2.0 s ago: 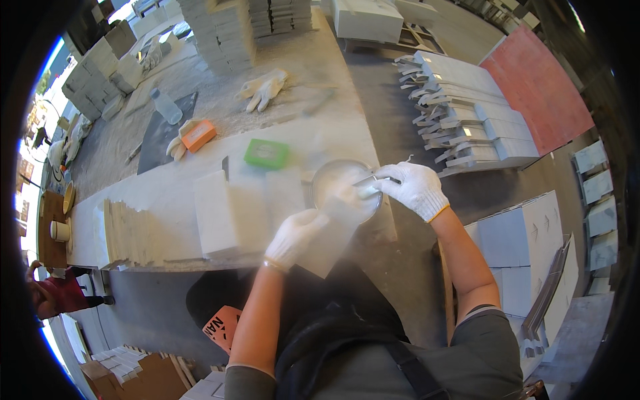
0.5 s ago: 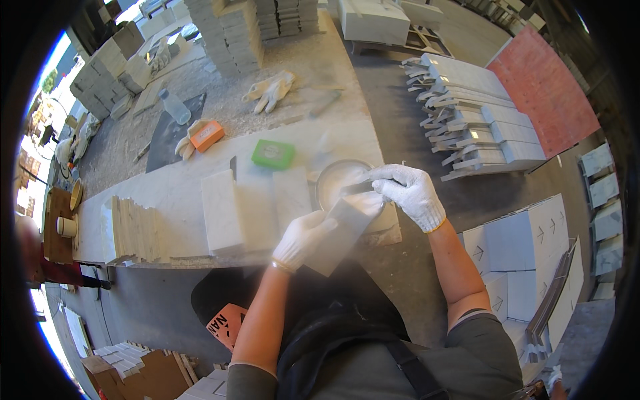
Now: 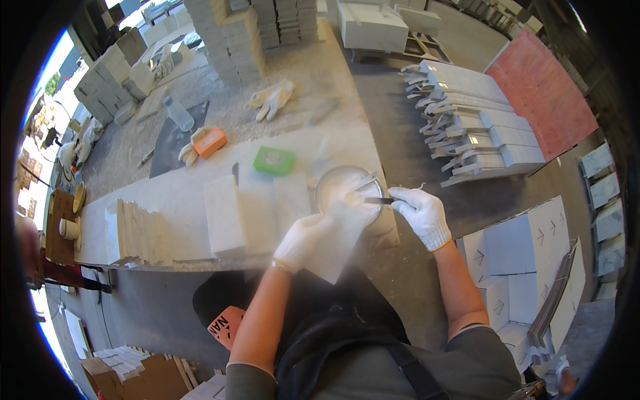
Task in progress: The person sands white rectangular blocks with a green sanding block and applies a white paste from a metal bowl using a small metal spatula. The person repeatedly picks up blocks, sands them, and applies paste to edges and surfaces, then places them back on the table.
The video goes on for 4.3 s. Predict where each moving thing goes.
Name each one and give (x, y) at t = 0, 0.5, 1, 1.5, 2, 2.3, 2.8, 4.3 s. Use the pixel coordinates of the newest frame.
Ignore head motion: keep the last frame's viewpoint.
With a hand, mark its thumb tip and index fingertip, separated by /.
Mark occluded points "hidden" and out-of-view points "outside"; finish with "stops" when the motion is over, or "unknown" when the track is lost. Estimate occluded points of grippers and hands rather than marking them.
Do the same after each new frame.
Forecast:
white rectangular marble tile: (338, 240) (317, 246) (299, 261) (313, 252) (376, 230) stops
small flat metal spatula: (381, 201) (358, 233) (342, 203) (374, 192) (411, 229) (406, 231) (414, 221) (394, 217)
metal bowl of white paste: (349, 197) (350, 198) (351, 186) (354, 170) stops
left hand: (331, 218)/(335, 224) (304, 224)/(317, 223) (286, 242)/(298, 242) (317, 236)/(311, 237) (385, 228)/(379, 221) (380, 231)/(378, 214) (362, 246)/(376, 223) (373, 248)/(374, 212)
right hand: (395, 206)/(393, 192) (367, 237)/(364, 234) (353, 212)/(349, 214) (387, 200)/(381, 201) (419, 236)/(413, 236) (411, 240)/(406, 238) (424, 230)/(420, 223) (410, 224)/(405, 216)

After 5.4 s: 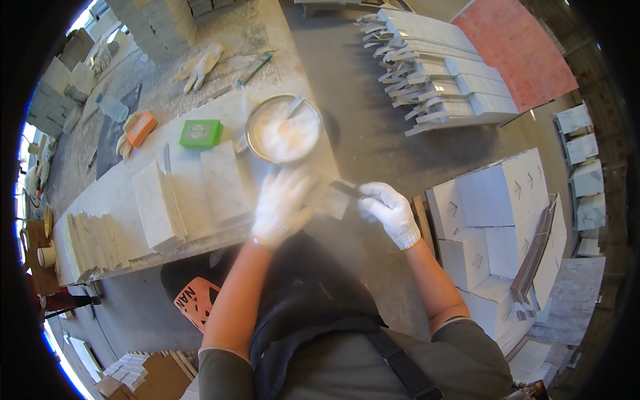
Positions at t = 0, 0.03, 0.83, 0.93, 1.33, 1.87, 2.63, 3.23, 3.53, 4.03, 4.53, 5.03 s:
white rectangular marble tile: (315, 194) (315, 195) (310, 191) (311, 193) (312, 191) (314, 192) (306, 194) (301, 193) (292, 193) (305, 194) stops
small flat metal spatula: (348, 190) (351, 187) (351, 189) (351, 189) (371, 200) (375, 200) (328, 201) (324, 203) (319, 185) (320, 183) (319, 198) (321, 185)
left hand: (320, 213)/(313, 174) (320, 213)/(313, 174) (326, 205)/(313, 168) (339, 207)/(321, 171) (355, 221)/(346, 194) (335, 213)/(325, 182) (329, 216)/(316, 167) (313, 212)/(315, 178) (295, 183)/(296, 179) (291, 191)/(291, 185) stops
right hand: (362, 205)/(358, 193) (365, 202)/(363, 190) (362, 199)/(363, 195) (362, 201)/(363, 197) (383, 214)/(386, 210) (386, 210)/(382, 203) (348, 202)/(346, 199) (341, 207)/(342, 201) (334, 205)/(334, 196) (340, 179)/(332, 169) (339, 192)/(326, 184) (346, 194)/(338, 182)

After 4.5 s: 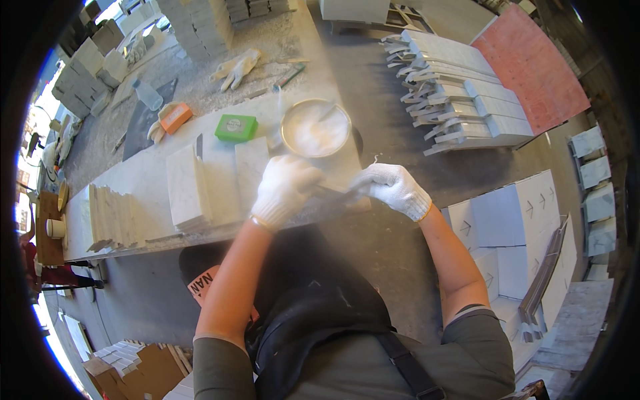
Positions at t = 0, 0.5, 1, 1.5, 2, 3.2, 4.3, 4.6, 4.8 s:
small flat metal spatula: (344, 196) (347, 184) (350, 182) (349, 181) (357, 180) (352, 188) (359, 188) (354, 195) (356, 195)
left hand: (316, 191)/(316, 180) (319, 189)/(317, 179) (316, 186)/(318, 180) (314, 184)/(317, 181) (314, 183)/(319, 181) (318, 184)/(317, 180) (332, 219)/(333, 184) stops
right hand: (362, 192)/(352, 184) (369, 194)/(363, 183) (367, 195)/(364, 182) (366, 195)/(364, 181) (368, 197)/(366, 183) (376, 190)/(371, 182) (375, 199)/(371, 189) (371, 204)/(367, 194) (372, 205)/(369, 194)

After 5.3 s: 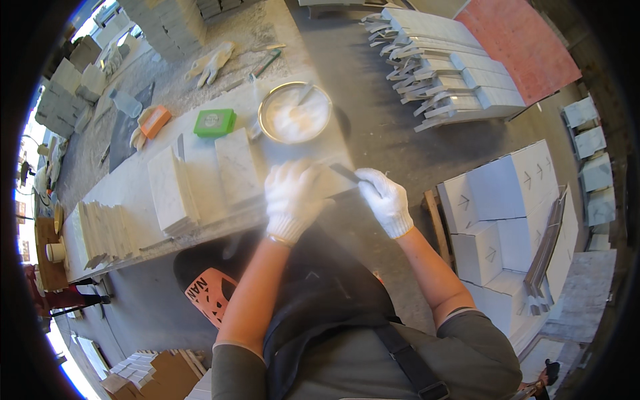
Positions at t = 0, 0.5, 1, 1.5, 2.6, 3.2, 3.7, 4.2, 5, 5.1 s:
white rectangular marble tile: (319, 180) (319, 179) (320, 180) (338, 177) (334, 176) (334, 175) (334, 172) stops
small flat metal spatula: (346, 173) (340, 175) (332, 183) hidden (365, 168) (361, 163) (362, 164) (361, 151) stops
left hand: (327, 203)/(318, 168) (327, 202)/(318, 168) (327, 203)/(319, 167) (342, 200)/(333, 163) (335, 200)/(325, 165) (336, 198)/(326, 163) (338, 199)/(327, 165) (341, 196)/(329, 164) stops
right hand: (362, 185)/(360, 174) (358, 187)/(356, 173) (351, 195)/(347, 182) (378, 173)/(371, 163) (368, 180)/(357, 173) (363, 176)/(355, 165) (366, 177)/(358, 168) (369, 159)/(360, 150) (364, 160)/(356, 151) (371, 179)/(363, 170)

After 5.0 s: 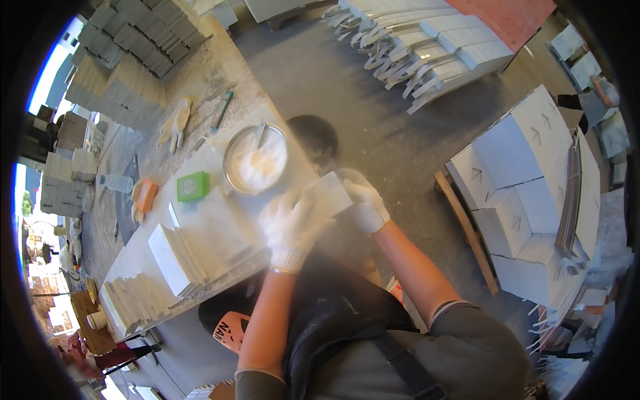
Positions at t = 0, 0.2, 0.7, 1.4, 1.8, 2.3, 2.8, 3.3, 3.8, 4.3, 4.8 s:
white rectangular marble tile: (317, 202) (318, 202) (317, 202) (316, 201) (315, 200) (307, 236) (282, 269) (293, 287) (292, 287) (295, 293) (310, 266)
small flat metal spatula: (337, 171) (337, 171) (338, 170) (350, 195) (357, 165) (337, 211) (325, 169) (281, 148) (272, 165) stops
left hand: (330, 225)/(309, 195) (331, 226)/(311, 196) (329, 225)/(309, 194) (330, 221)/(309, 192) (328, 220)/(307, 194) (324, 258)/(301, 229) (287, 298)/(279, 259) (262, 290)/(286, 283) (261, 288)/(284, 282) (274, 295)/(289, 294) (291, 267)/(299, 252)
right hand: (343, 180)/(334, 172) (356, 197)/(347, 189) (345, 182)/(336, 173) (364, 200)/(357, 194) (368, 188)/(363, 171) (364, 221)/(356, 216) (356, 180)/(346, 167) (282, 145)/(276, 141) (262, 265)/(254, 234) (265, 251)/(256, 229) (317, 242)/(321, 238)

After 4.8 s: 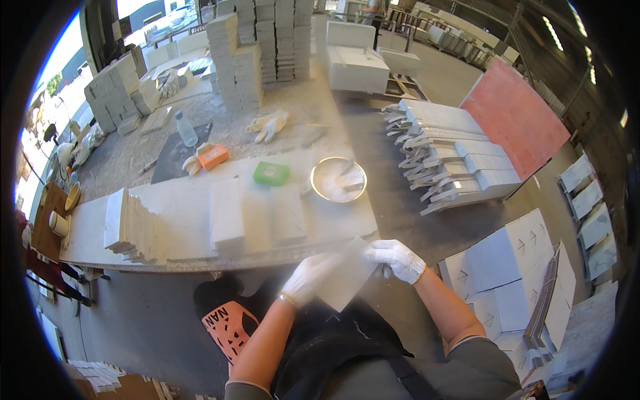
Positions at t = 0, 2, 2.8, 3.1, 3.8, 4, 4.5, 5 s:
white rectangular marble tile: (346, 274) (358, 227) (358, 227) (358, 227) (366, 227) stops
green sanding block: (271, 174) (271, 174) (271, 174) (271, 174) (416, 215) (405, 231) (395, 231) (394, 223)
left hand: (339, 264)/(341, 261) (364, 265)/(356, 267) (369, 284)/(365, 279) (358, 279)/(356, 267) (375, 250)/(370, 229) (373, 247)/(370, 223) stops
right hand: (366, 252)/(363, 255) (375, 302)/(373, 295) (343, 220)/(338, 200) (275, 189)/(276, 170) (416, 206)/(415, 196) (408, 229)/(407, 218) (393, 227)/(399, 213) (392, 222)/(396, 211)

